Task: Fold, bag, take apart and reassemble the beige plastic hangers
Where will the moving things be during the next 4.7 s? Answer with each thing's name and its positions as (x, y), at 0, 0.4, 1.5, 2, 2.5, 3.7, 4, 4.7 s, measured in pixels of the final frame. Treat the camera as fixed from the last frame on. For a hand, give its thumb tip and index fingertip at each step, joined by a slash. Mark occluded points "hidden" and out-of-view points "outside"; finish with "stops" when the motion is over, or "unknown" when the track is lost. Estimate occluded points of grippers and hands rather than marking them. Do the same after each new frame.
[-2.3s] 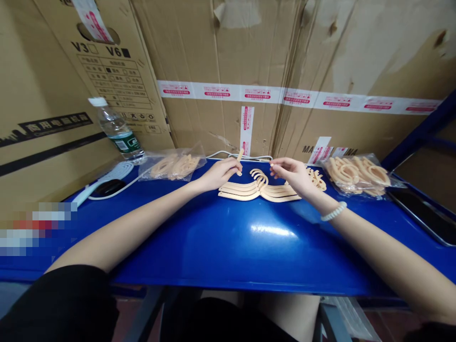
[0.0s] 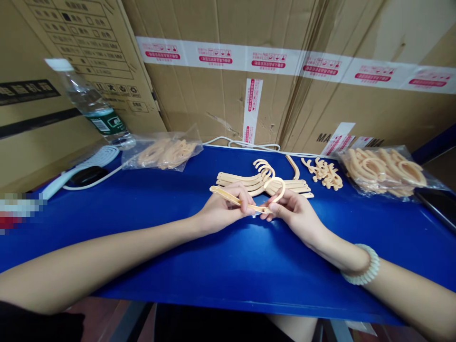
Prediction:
beige plastic hanger arm: (234, 199) (233, 199) (239, 184) (239, 184) (237, 183) (238, 187) stops
beige plastic hanger hook: (278, 185) (277, 186) (256, 179) (256, 180) (254, 181) (250, 195) (250, 193) (260, 187)
beige plastic hanger arm: (294, 166) (294, 166) (291, 161) (293, 164) (294, 158) (284, 190) (287, 189) (290, 191)
left hand: (254, 208)/(243, 213) (255, 209)/(243, 212) (260, 210)/(248, 193) (259, 209)/(250, 197) (259, 208)/(250, 199) (258, 219)/(253, 206) (259, 216)/(253, 204) (262, 214)/(247, 203)
right hand: (265, 204)/(268, 204) (263, 205)/(267, 206) (293, 174)/(287, 166) (297, 174)/(291, 178) (306, 166)/(304, 161) (267, 212)/(265, 207) (268, 212)/(267, 205) (265, 215)/(267, 207)

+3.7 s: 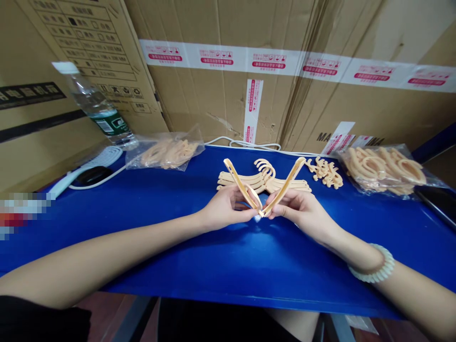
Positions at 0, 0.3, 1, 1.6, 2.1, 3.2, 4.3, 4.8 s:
beige plastic hanger arm: (240, 185) (239, 183) (238, 185) (236, 172) (241, 177) (244, 160) stops
beige plastic hanger hook: (252, 193) (252, 191) (262, 185) (275, 151) (266, 163) (267, 149) stops
beige plastic hanger arm: (285, 187) (288, 187) (291, 188) (289, 182) (287, 182) (287, 167) stops
beige folding hanger: (267, 191) (267, 191) (267, 191) (267, 191) (265, 195) (263, 174) stops
beige folding hanger: (268, 185) (268, 185) (268, 185) (268, 185) (266, 188) (265, 168) stops
left hand: (260, 216)/(255, 204) (261, 214)/(255, 202) (264, 211)/(249, 201) (235, 169)/(228, 163) (229, 195)/(223, 197) unknown
right hand: (269, 209)/(266, 204) (270, 209)/(268, 203) (267, 212)/(269, 204) (300, 183)/(301, 183) (301, 200)/(303, 204) (288, 189)/(279, 191) (286, 193)/(279, 192) (286, 193)/(278, 192)

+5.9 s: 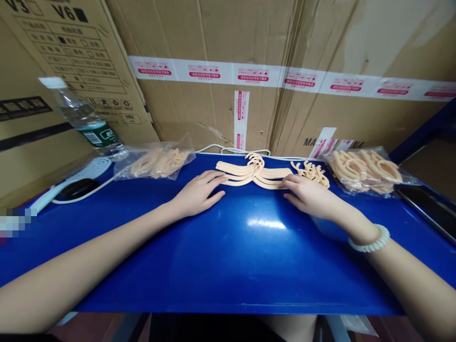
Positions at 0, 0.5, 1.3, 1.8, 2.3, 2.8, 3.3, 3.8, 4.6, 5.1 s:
small beige hanger end piece: hidden hidden hidden hidden hidden (319, 160) (298, 155) (304, 157) (303, 170) (302, 168)
left hand: (224, 192)/(228, 180) (226, 195)/(229, 177) (223, 193)/(228, 190) (223, 192)/(228, 192) (222, 190)/(227, 193) (220, 188)/(229, 187) (218, 183)/(227, 181) (216, 180)/(224, 179) stops
right hand: (286, 192)/(279, 189) (287, 191)/(279, 184) (311, 175)/(306, 170) (318, 175)/(309, 176) (313, 172)/(309, 177) (320, 161)/(317, 163) (308, 159)/(305, 159) (292, 173)/(297, 164) (292, 182)/(296, 180) (283, 181)/(294, 181)

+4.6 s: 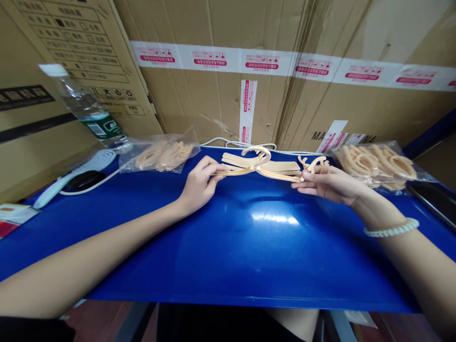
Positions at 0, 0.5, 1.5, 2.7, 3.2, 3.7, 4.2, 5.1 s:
beige folding hanger: (256, 169) (257, 170) (259, 175) (259, 184) (256, 179) stops
small beige hanger end piece: (314, 164) (313, 163) (328, 168) (325, 200) (320, 193) stops
left hand: (222, 173)/(229, 172) (222, 173)/(230, 173) (226, 180)/(228, 183) (230, 190)/(230, 192) (227, 183)/(228, 185) (222, 175)/(225, 177) (214, 177)/(220, 184) (214, 172)/(221, 170)
right hand: (302, 176)/(305, 175) (292, 176)/(303, 176) (328, 159)/(327, 159) (319, 201)/(324, 198) (316, 192)/(320, 191) (314, 181)/(315, 183) (313, 174)/(316, 178) (318, 172)/(319, 176)

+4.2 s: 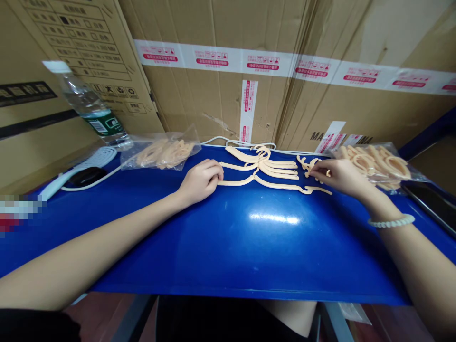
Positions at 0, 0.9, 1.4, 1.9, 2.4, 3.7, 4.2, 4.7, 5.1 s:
left hand: (215, 174)/(221, 182) (215, 170)/(222, 168) (217, 171)/(223, 167) (218, 172)/(224, 169) (220, 174)/(228, 173) (227, 172)/(233, 159) (229, 176)/(237, 175) (227, 175)/(235, 174) (226, 173)/(234, 172)
right hand: (311, 173)/(314, 177) (316, 171)/(317, 176) (307, 174)/(309, 179) (306, 174)/(305, 176) (296, 178)/(293, 177) (298, 174)/(307, 174) (318, 162)/(320, 163) (314, 172)/(309, 173) (323, 154)/(325, 157)

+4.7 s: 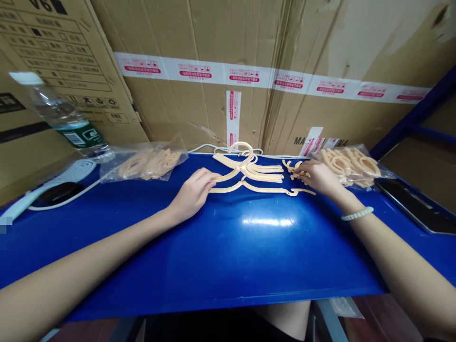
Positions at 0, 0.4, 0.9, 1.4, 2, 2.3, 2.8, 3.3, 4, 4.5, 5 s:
beige folding hanger: (242, 168) (240, 167) (238, 165) (238, 166) (240, 169) (240, 169) (241, 172) (240, 169) (236, 166) (237, 186) (240, 190)
small beige hanger end piece: hidden (311, 153) (292, 151) (306, 147) (306, 159) (295, 163) (291, 164) (295, 163) (304, 158) (295, 189) (296, 194)
left hand: (214, 181)/(222, 180) (213, 180)/(221, 179) (213, 178)/(220, 178) (212, 179)/(220, 178) (212, 179)/(220, 178) (212, 178)/(220, 179) (213, 179)/(220, 179) (214, 180)/(220, 180) (212, 178)/(213, 177) (214, 192)/(213, 192) (215, 194)/(213, 195)
right hand: (298, 174)/(294, 175) (304, 157)/(306, 159) (298, 156)/(301, 159) (289, 166)/(294, 165) (286, 170)/(290, 172) (282, 175)/(284, 177) (279, 180)/(284, 179) (277, 179)/(284, 176) (300, 157)/(298, 156) (295, 190)/(297, 188) (295, 194)/(301, 192)

